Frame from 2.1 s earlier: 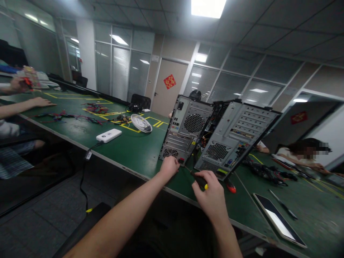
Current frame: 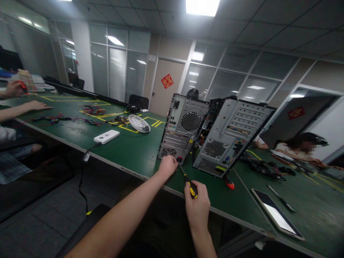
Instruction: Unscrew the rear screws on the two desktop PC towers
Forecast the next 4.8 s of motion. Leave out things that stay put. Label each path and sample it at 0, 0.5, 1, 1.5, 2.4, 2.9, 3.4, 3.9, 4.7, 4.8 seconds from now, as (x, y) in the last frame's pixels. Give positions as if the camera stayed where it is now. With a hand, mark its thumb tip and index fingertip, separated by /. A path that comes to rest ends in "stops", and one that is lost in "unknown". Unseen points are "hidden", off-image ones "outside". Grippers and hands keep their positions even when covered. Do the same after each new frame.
black and yellow screwdriver: (189, 183) (185, 183) (185, 182) (183, 184) (183, 186) (183, 186) (183, 187) (181, 183) stops
left hand: (177, 164)/(178, 166) (176, 164)/(177, 166) (177, 165)/(178, 166) (187, 177)/(183, 179) (187, 177)/(183, 179) (189, 177)/(182, 178) (188, 174)/(182, 177) (166, 142)/(162, 135) (167, 145)/(164, 139) (167, 145)/(163, 139)
right hand: (189, 183)/(190, 182) (184, 186)/(185, 184) (185, 185)/(185, 186) (181, 186)/(184, 187) (181, 191)/(182, 190) (182, 193)/(182, 186) (185, 195)/(180, 184) (183, 196)/(178, 184) (177, 195)/(178, 187) (177, 195)/(178, 187)

